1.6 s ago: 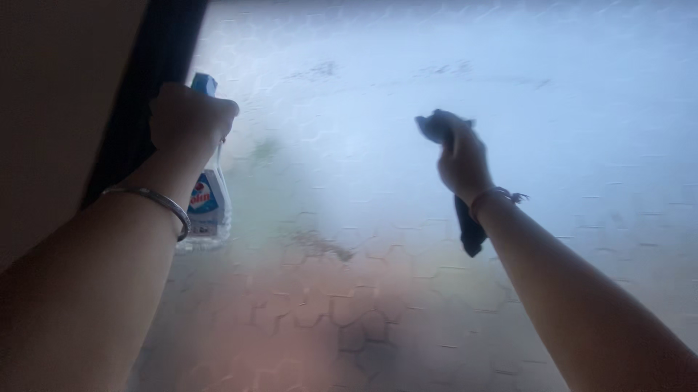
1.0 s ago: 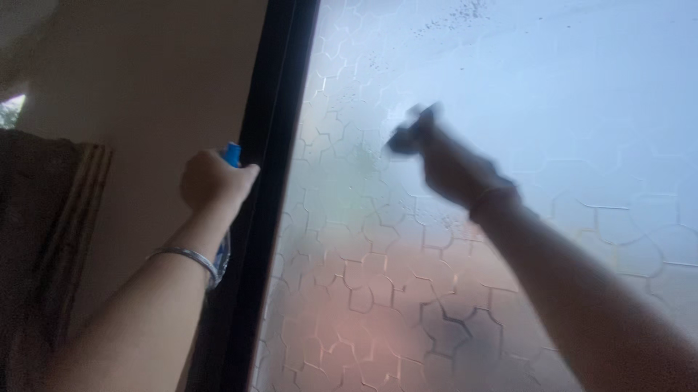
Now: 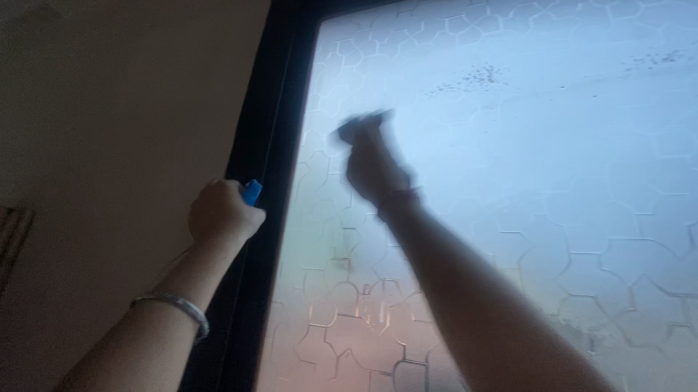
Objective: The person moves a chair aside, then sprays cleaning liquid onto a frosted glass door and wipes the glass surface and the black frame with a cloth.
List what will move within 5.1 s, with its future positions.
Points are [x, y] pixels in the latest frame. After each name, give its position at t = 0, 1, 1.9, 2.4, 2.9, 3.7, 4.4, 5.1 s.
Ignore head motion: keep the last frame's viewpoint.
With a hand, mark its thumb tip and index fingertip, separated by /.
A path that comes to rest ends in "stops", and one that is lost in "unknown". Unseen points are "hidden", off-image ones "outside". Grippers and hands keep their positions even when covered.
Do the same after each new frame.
clear spray bottle with blue nozzle: [246, 204] [382, 244] [428, 227] [462, 163] [524, 132] [513, 126] [314, 228] [254, 272]
dark cleaning cloth: [363, 131] [540, 92] [555, 118] outside [586, 90] outside [493, 42] [373, 133]
left hand: [258, 213]/[241, 206] [446, 179]/[397, 181] [488, 173]/[447, 161] [504, 180]/[446, 176] [566, 165]/[496, 150] [530, 168]/[490, 149] [378, 206]/[348, 190] [310, 220]/[299, 212]
right hand: [362, 148]/[354, 132] [552, 110]/[521, 76] [582, 144]/[530, 121] outside [609, 94]/[567, 85] outside [477, 68]/[463, 44] [350, 140]/[339, 127]

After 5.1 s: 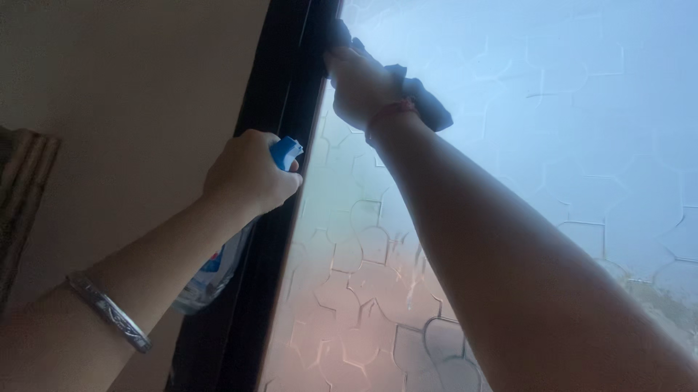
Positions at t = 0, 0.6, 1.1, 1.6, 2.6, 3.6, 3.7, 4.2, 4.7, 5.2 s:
clear spray bottle with blue nozzle: [234, 234] [179, 311] [214, 347] [296, 367] outside outside outside outside hidden outside
dark cleaning cloth: [384, 76] [315, 249] [513, 128] [376, 379] outside outside outside hidden hidden outside
left hand: [300, 178]/[288, 168] [236, 242]/[232, 236] [270, 276]/[270, 269] [354, 291]/[355, 284] [479, 324]/[481, 307] outside outside outside unknown
right hand: [356, 84]/[343, 67] [276, 256]/[257, 239] [521, 158]/[502, 132] outside/[336, 387] outside outside outside unknown

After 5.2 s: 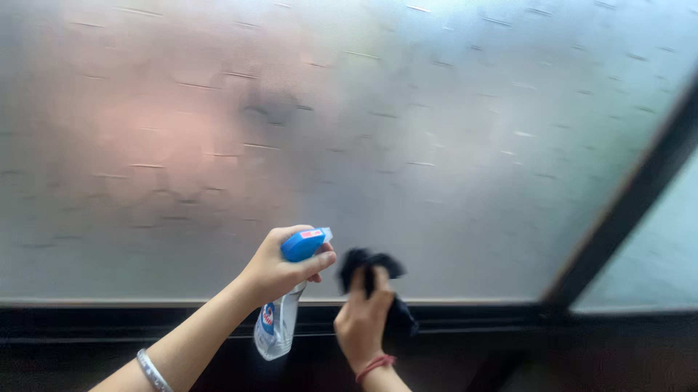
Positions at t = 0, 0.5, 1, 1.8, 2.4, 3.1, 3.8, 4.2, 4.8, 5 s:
clear spray bottle with blue nozzle: [284, 302] [86, 367] outside [33, 380] [208, 316] [361, 315] [368, 336] [376, 336] stops
dark cleaning cloth: [373, 278] [245, 304] [113, 320] [138, 286] [258, 265] [456, 293] [500, 295] [468, 298] [496, 301] [474, 301]
left hand: [334, 258]/[329, 258] [140, 286]/[136, 287] outside [85, 283]/[79, 286] [257, 258]/[251, 256] [411, 291]/[407, 287] [419, 316]/[416, 314] [421, 317]/[419, 314] [419, 320]/[415, 316] [416, 316]/[414, 312]
right hand: [355, 298]/[361, 268] [211, 325]/[185, 301] [48, 357]/[35, 328] [123, 304]/[122, 287] [261, 294]/[252, 274] [460, 302]/[456, 284] [498, 296]/[518, 289] [471, 307]/[475, 290] [500, 303]/[521, 289] [476, 304]/[486, 291]

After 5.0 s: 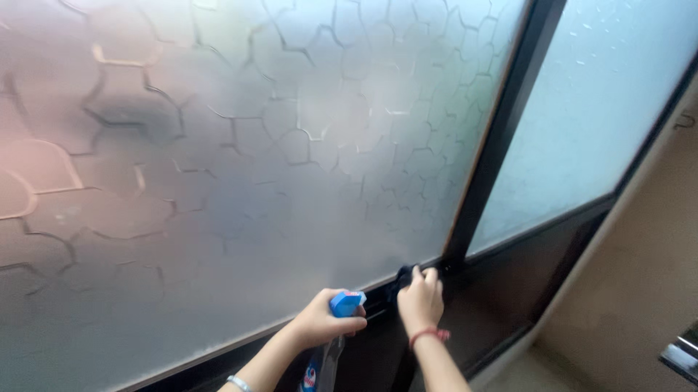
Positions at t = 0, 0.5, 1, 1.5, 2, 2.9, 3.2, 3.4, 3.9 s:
clear spray bottle with blue nozzle: [327, 354] [255, 361] outside outside outside hidden hidden hidden outside
dark cleaning cloth: [407, 281] [325, 300] [132, 302] outside outside hidden hidden hidden outside
left hand: [364, 322]/[360, 317] [295, 322]/[290, 324] [129, 346]/[123, 345] outside outside unknown
right hand: [410, 284]/[415, 268] [326, 314]/[322, 291] [120, 340]/[102, 332] outside unknown

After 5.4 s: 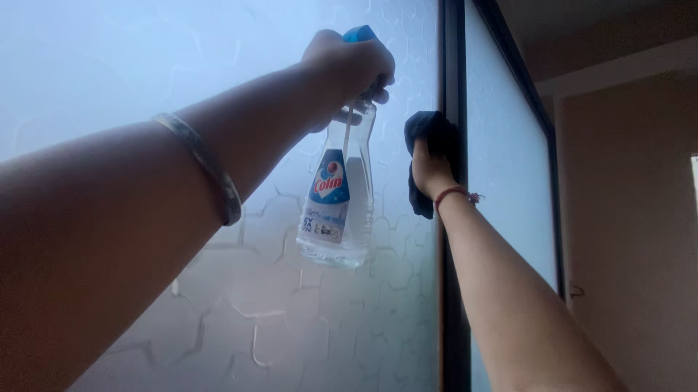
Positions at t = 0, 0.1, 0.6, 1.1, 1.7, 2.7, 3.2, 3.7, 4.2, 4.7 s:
clear spray bottle with blue nozzle: [342, 158] [347, 177] [354, 269] outside outside [348, 359] [295, 71] outside outside hidden
dark cleaning cloth: [430, 147] [433, 157] [424, 229] [427, 329] outside [430, 237] [461, 126] outside outside outside
left hand: [387, 71]/[378, 77] [392, 94]/[380, 100] [402, 197]/[386, 192] [415, 360]/[412, 355] outside [432, 269]/[411, 272] outside outside outside unknown
right hand: [422, 132]/[430, 147] [424, 142]/[432, 156] [413, 220]/[418, 230] [399, 344]/[403, 330] outside [417, 228]/[416, 229] [463, 75]/[479, 103] outside outside outside

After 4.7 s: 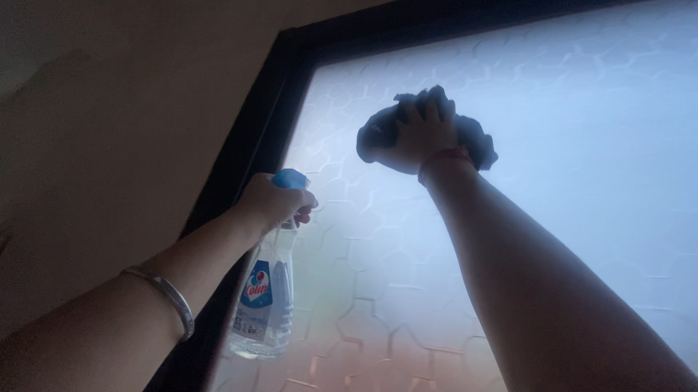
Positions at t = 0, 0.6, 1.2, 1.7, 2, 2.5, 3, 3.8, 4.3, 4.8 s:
clear spray bottle with blue nozzle: [272, 269] [219, 265] [214, 275] [124, 383] outside outside outside hidden hidden hidden
dark cleaning cloth: [423, 128] [336, 113] [314, 129] [292, 186] [264, 240] [188, 369] outside outside hidden hidden
left hand: [312, 205]/[307, 205] [263, 180]/[260, 191] [255, 196]/[250, 205] [200, 285]/[196, 287] [125, 335]/[117, 342] outside outside unknown
right hand: [375, 152]/[392, 111] [271, 115]/[298, 108] [264, 126]/[284, 94] [241, 182]/[259, 142] [211, 236]/[238, 193] [113, 387]/[167, 309] outside unknown

